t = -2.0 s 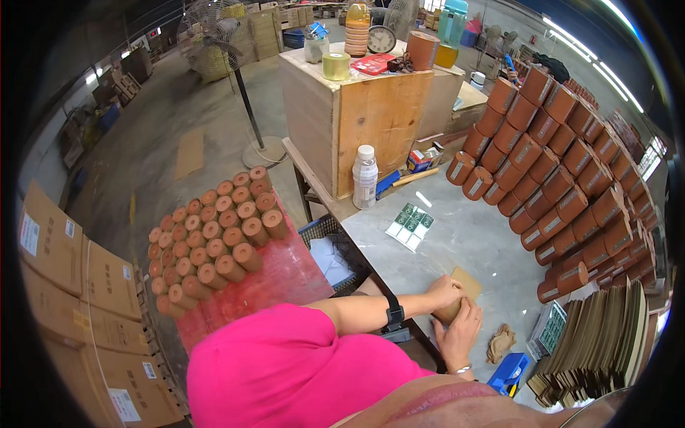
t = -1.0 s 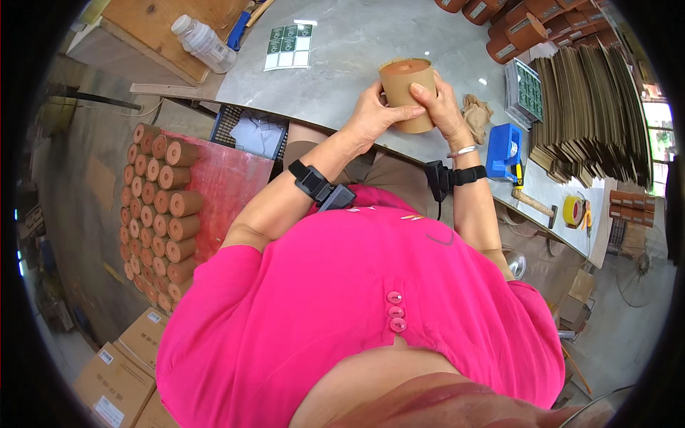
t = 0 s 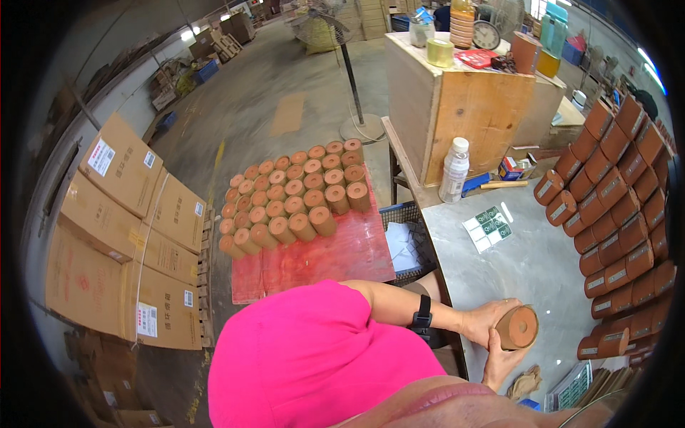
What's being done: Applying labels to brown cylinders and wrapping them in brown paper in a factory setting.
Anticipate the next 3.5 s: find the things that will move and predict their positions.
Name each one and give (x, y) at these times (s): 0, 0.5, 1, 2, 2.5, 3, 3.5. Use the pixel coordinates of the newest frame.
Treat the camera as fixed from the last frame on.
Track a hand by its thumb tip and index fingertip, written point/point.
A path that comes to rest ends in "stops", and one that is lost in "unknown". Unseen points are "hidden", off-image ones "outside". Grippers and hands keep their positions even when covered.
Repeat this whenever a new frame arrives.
cylinder wrapped in brown paper: (516, 327) (503, 333) (502, 332) (511, 350) (527, 364) (536, 402) (533, 410)
left hand: (498, 349)/(520, 310) (489, 353)/(512, 317) (483, 350)/(509, 320) (494, 345)/(531, 339) (520, 372)/(532, 350) (532, 409)/(544, 397) (533, 413)/(539, 407)
right hand: (492, 332)/(527, 323) (480, 335)/(510, 328) (483, 338)/(510, 328) (504, 363)/(523, 349) (514, 374)/(540, 375) outside (514, 418)/(506, 416)

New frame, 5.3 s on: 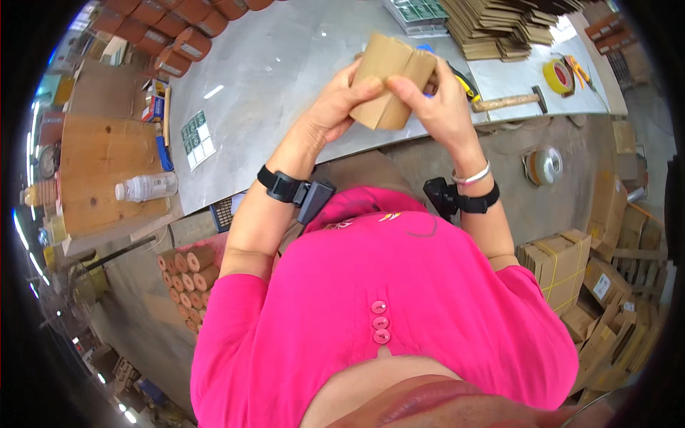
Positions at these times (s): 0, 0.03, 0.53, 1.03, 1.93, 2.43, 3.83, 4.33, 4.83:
cylinder wrapped in brown paper: (392, 82) (386, 83) (256, 145) (244, 285) hidden hidden hidden hidden hidden
crumpled tan cloth: (378, 78) (378, 78) (378, 78) (378, 78) (378, 78) (379, 74) (372, 82) (260, 125) (262, 129)
reddish-brown cylinder with white label: hidden hidden hidden hidden hidden hidden (260, 132) (282, 133) (282, 134)
left hand: (382, 86)/(387, 60) (376, 89)/(384, 59) (225, 162)/(254, 130) (233, 296)/(234, 277) (229, 278)/(224, 269) (166, 251)/(174, 237) (272, 150)/(248, 114) (307, 141)/(270, 111) (309, 137)/(273, 110)
right hand: (384, 80)/(408, 60) (379, 86)/(403, 56) (298, 136)/(282, 99) (295, 150)/(287, 134) (323, 122)/(316, 105) (376, 89)/(377, 65) (370, 85)/(366, 68) (267, 129)/(256, 125) (271, 131)/(257, 126)

